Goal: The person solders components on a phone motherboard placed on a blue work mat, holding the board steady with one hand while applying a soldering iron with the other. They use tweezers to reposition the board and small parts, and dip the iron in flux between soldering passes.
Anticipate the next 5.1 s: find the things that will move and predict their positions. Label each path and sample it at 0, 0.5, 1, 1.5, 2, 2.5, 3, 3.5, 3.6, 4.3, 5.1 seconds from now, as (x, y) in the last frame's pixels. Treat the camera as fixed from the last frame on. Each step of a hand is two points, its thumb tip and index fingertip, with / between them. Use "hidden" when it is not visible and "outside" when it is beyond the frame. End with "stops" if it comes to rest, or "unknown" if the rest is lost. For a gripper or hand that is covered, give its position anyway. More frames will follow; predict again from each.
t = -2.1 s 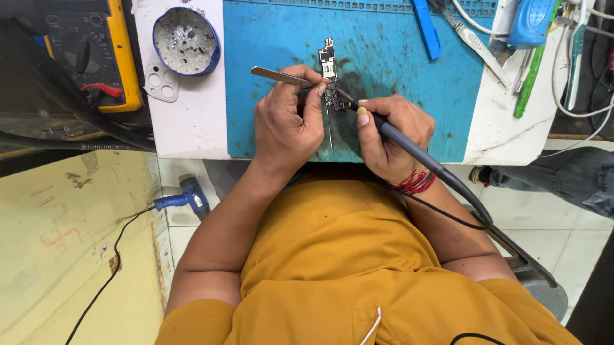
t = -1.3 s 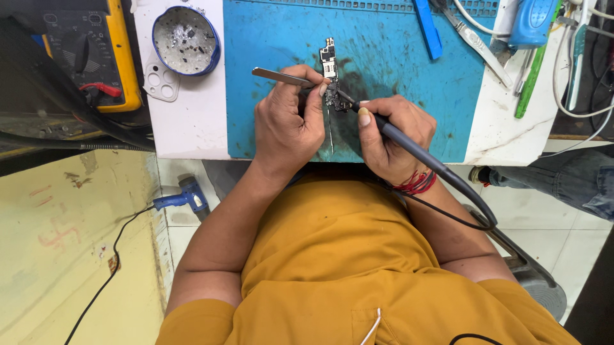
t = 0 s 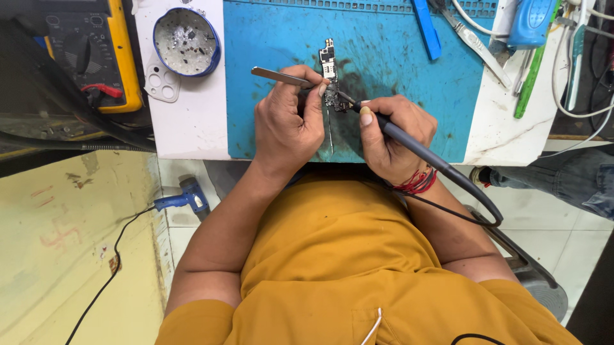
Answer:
soldering iron with dark blue-grey handle: (399, 135) (392, 141) stops

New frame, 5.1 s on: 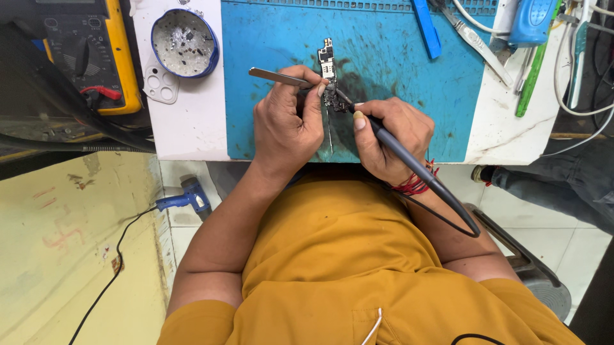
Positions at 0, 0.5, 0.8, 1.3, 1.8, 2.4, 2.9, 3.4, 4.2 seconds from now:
soldering iron with dark blue-grey handle: (390, 140) (392, 141) (369, 128) (372, 110) (360, 113) (372, 109) (379, 107) (397, 136) (394, 136)
phone motherboard: (330, 80) (331, 80) (330, 79) (327, 81) (326, 83) (329, 88) (328, 96) stops
right hand: (360, 111)/(363, 109) (362, 111)/(365, 112) (339, 112)/(350, 89) (359, 98)/(364, 73) (342, 106)/(346, 83) (358, 95)/(364, 72) (353, 107)/(380, 74) (368, 110)/(366, 107) (365, 110)/(365, 108)

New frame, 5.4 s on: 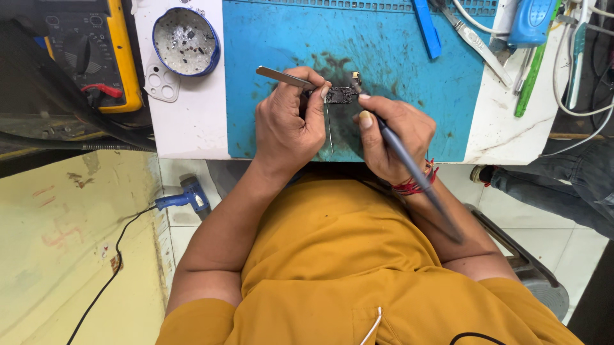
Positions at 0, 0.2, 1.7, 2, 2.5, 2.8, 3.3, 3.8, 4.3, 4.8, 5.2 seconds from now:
soldering iron with dark blue-grey handle: (393, 140) (367, 131) (370, 125) (369, 125) (369, 125) (372, 122) (409, 124) (404, 124) (399, 127) stops
metal tweezers: (294, 80) (294, 80) (141, 69) (140, 69) (145, 67) (134, 69) (268, 82) (294, 84) (298, 83) (294, 79) (294, 78)
left hand: (323, 86)/(317, 79) (322, 85)/(317, 78) (174, 51)/(165, 44) (172, 49)/(163, 43) (174, 46)/(169, 41) (166, 49)/(160, 48) (304, 81)/(301, 76) (323, 83)/(320, 75) stops
right hand: (363, 109)/(364, 99) (347, 110)/(348, 96) (337, 117)/(352, 87) (337, 117)/(352, 87) (337, 116)/(351, 86) (344, 116)/(359, 83) (379, 102)/(388, 87) (373, 100)/(375, 95) (364, 102)/(368, 97) stops

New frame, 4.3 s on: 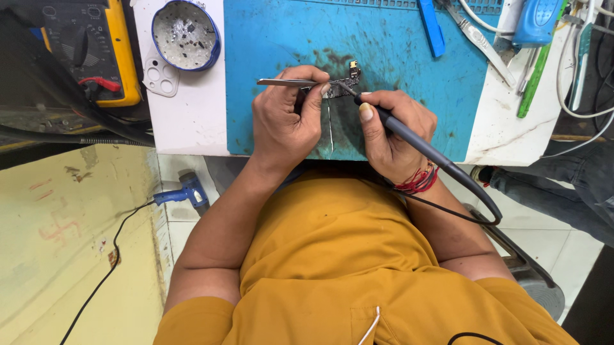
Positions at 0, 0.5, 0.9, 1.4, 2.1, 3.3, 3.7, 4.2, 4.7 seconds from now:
soldering iron with dark blue-grey handle: (399, 128) (399, 128) (397, 129) (395, 131) (394, 131) (388, 134) stops

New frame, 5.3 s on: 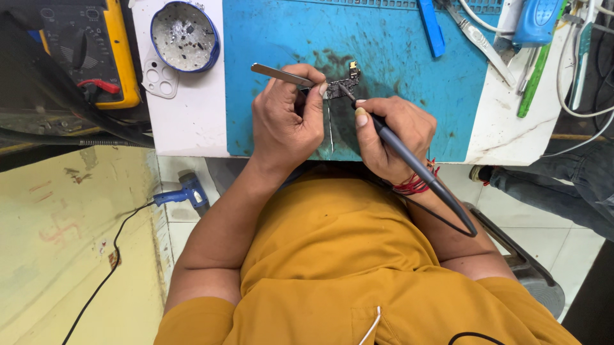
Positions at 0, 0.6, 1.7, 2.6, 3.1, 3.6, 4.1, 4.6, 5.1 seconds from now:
soldering iron with dark blue-grey handle: (389, 136) (388, 135) (389, 135) (387, 136) (359, 116) (366, 119) (366, 117) (390, 111) (404, 124)
phone motherboard: (330, 90) (331, 90) (331, 90) (331, 91) (332, 91) (335, 83) (336, 79) (338, 72) (337, 71)
right hand: (363, 108)/(365, 104) (360, 108)/(364, 103) (362, 107)/(366, 103) (362, 109)/(364, 103) (350, 109)/(346, 78) (349, 112)/(353, 83) (347, 108)/(353, 81) (360, 102)/(389, 72) (373, 100)/(373, 97)

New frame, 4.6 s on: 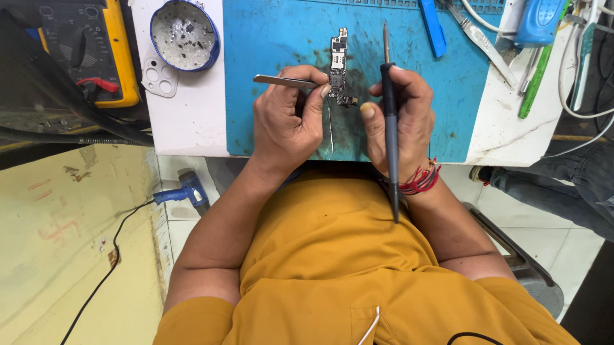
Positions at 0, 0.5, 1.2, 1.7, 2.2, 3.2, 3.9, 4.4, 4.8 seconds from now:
soldering iron with dark blue-grey handle: (390, 111) (405, 124) (404, 125) (403, 125) stops
right hand: (360, 102)/(390, 72) (373, 100)/(373, 96) (371, 100)/(372, 97) stops

